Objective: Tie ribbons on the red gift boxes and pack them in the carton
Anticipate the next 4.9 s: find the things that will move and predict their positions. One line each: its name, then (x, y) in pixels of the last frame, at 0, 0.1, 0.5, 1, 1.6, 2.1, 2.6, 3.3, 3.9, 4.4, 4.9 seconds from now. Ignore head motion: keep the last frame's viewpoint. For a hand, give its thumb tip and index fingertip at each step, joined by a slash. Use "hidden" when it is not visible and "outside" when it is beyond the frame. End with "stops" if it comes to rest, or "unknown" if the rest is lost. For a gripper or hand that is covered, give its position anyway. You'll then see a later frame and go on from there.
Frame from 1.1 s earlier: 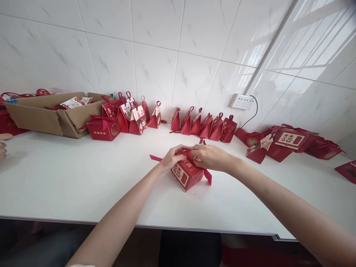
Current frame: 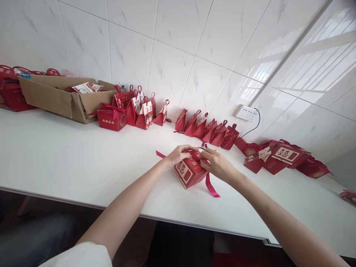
red gift box: (190, 171) (190, 170) (190, 170) (190, 170) (192, 172) (194, 172) (197, 176) (191, 169) (205, 168) (207, 176) (202, 179)
red satin ribbon: (196, 156) (197, 156) (196, 156) (197, 157) (199, 159) (207, 160) (226, 154) (223, 138) (228, 143) (229, 146) (217, 148)
left hand: (192, 157)/(199, 152) (192, 157)/(199, 153) (191, 158)/(199, 153) (192, 158)/(201, 155) (193, 159)/(201, 157) (193, 159)/(200, 157) (203, 171)/(208, 167) (203, 153)/(201, 149) (197, 119)/(190, 123) (210, 116)/(202, 114) (215, 91)/(205, 92)
right hand: (201, 159)/(200, 163) (203, 159)/(202, 164) (202, 160)/(201, 164) (204, 161)/(202, 164) (203, 165)/(203, 165) (227, 143)/(221, 147) (266, 113)/(260, 119) (286, 112)/(271, 122) (307, 113)/(282, 126) (293, 108)/(265, 124) (240, 114)/(228, 123)

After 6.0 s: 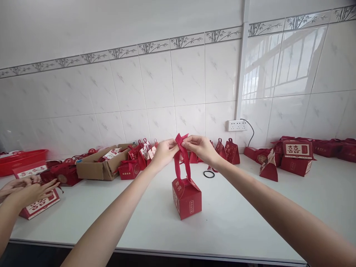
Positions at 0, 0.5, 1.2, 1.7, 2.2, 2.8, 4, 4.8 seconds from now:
red satin ribbon: (182, 151) (182, 153) (179, 156) (181, 159) (187, 166) (188, 182) (187, 184) (187, 187)
left hand: (186, 144)/(185, 146) (181, 141)/(180, 149) (180, 142)/(180, 152) (184, 148)/(178, 160) (163, 163)/(162, 169) (150, 187)/(151, 191) (177, 188)/(172, 195) (174, 190)/(171, 196)
right hand: (180, 144)/(181, 146) (183, 145)/(182, 139) (181, 162)/(186, 162) (185, 162)/(181, 164) (209, 156)/(209, 155) (226, 177)/(227, 173) (196, 188)/(200, 197) (203, 188)/(209, 196)

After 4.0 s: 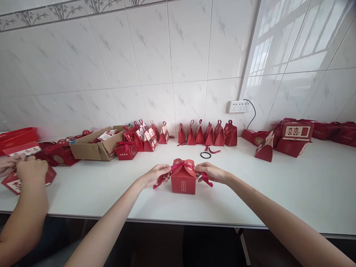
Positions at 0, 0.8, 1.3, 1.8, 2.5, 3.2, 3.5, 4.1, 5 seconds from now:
left hand: (173, 168)/(168, 174) (170, 170)/(167, 175) (168, 171)/(166, 176) (174, 163)/(173, 173) (178, 168)/(173, 173) (178, 176)/(178, 171) (182, 170)/(178, 171) (186, 158)/(184, 158) (188, 162)/(188, 166)
right hand: (191, 168)/(195, 175) (198, 168)/(204, 174) (202, 168)/(210, 174) (193, 164)/(201, 173) (190, 165)/(193, 170) (185, 165)/(185, 169) (185, 166)/(185, 163) (184, 165)/(183, 169) (189, 164)/(189, 166)

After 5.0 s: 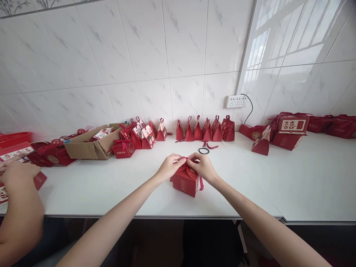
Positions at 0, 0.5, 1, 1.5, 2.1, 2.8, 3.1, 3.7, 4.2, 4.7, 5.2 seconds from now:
red satin ribbon: (185, 161) (187, 161) (187, 163) (187, 164) (187, 164) (187, 165) (187, 166) (189, 170) (183, 169) stops
left hand: (185, 158)/(187, 162) (187, 159)/(189, 163) (185, 160)/(189, 163) (185, 161)/(188, 160) (181, 163)/(186, 167) (184, 161)/(184, 164) (181, 162)/(183, 165) (179, 164)/(182, 169) (169, 148)/(171, 153) (181, 169)/(179, 165) (180, 166)/(178, 171)
right hand: (187, 160)/(187, 163) (189, 160)/(188, 163) (190, 159)/(190, 158) (191, 164)/(190, 167) (195, 165)/(193, 167) (190, 168)/(195, 172) (191, 170)/(194, 173) (196, 175)/(198, 179) (204, 166)/(206, 170) (189, 164)/(191, 170) (189, 162)/(191, 168)

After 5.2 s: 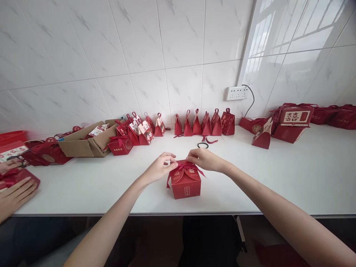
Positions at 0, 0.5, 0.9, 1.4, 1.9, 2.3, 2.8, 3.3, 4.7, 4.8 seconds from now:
red satin ribbon: (183, 167) (183, 166) (182, 167) (182, 167) (183, 165) (184, 166) (185, 168) (188, 172) stops
left hand: (178, 163)/(176, 168) (180, 162)/(178, 166) (180, 164)/(175, 168) (177, 164)/(176, 164) (175, 164)/(172, 164) (178, 163)/(177, 166) (182, 166)/(182, 169) (187, 166)/(184, 170) (183, 164)/(182, 166) (183, 165)/(182, 167)
right hand: (187, 158)/(189, 164) (185, 157)/(186, 162) (181, 161)/(197, 164) (188, 162)/(196, 167) (189, 161)/(197, 165) (188, 160)/(191, 160) (197, 168)/(199, 173) (195, 192)/(198, 204) (197, 166)/(198, 165) (197, 169)/(194, 166)

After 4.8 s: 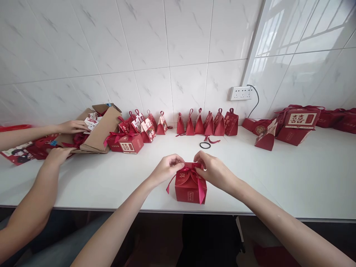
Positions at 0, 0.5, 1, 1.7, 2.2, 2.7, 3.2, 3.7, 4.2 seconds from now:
right hand: (199, 168)/(197, 165) (193, 171)/(195, 170) (200, 166)/(198, 165) (201, 163)/(195, 161) (198, 165)/(197, 155) (198, 159)/(197, 159) (197, 163)/(202, 170) (198, 168)/(204, 174) (200, 161)/(203, 168)

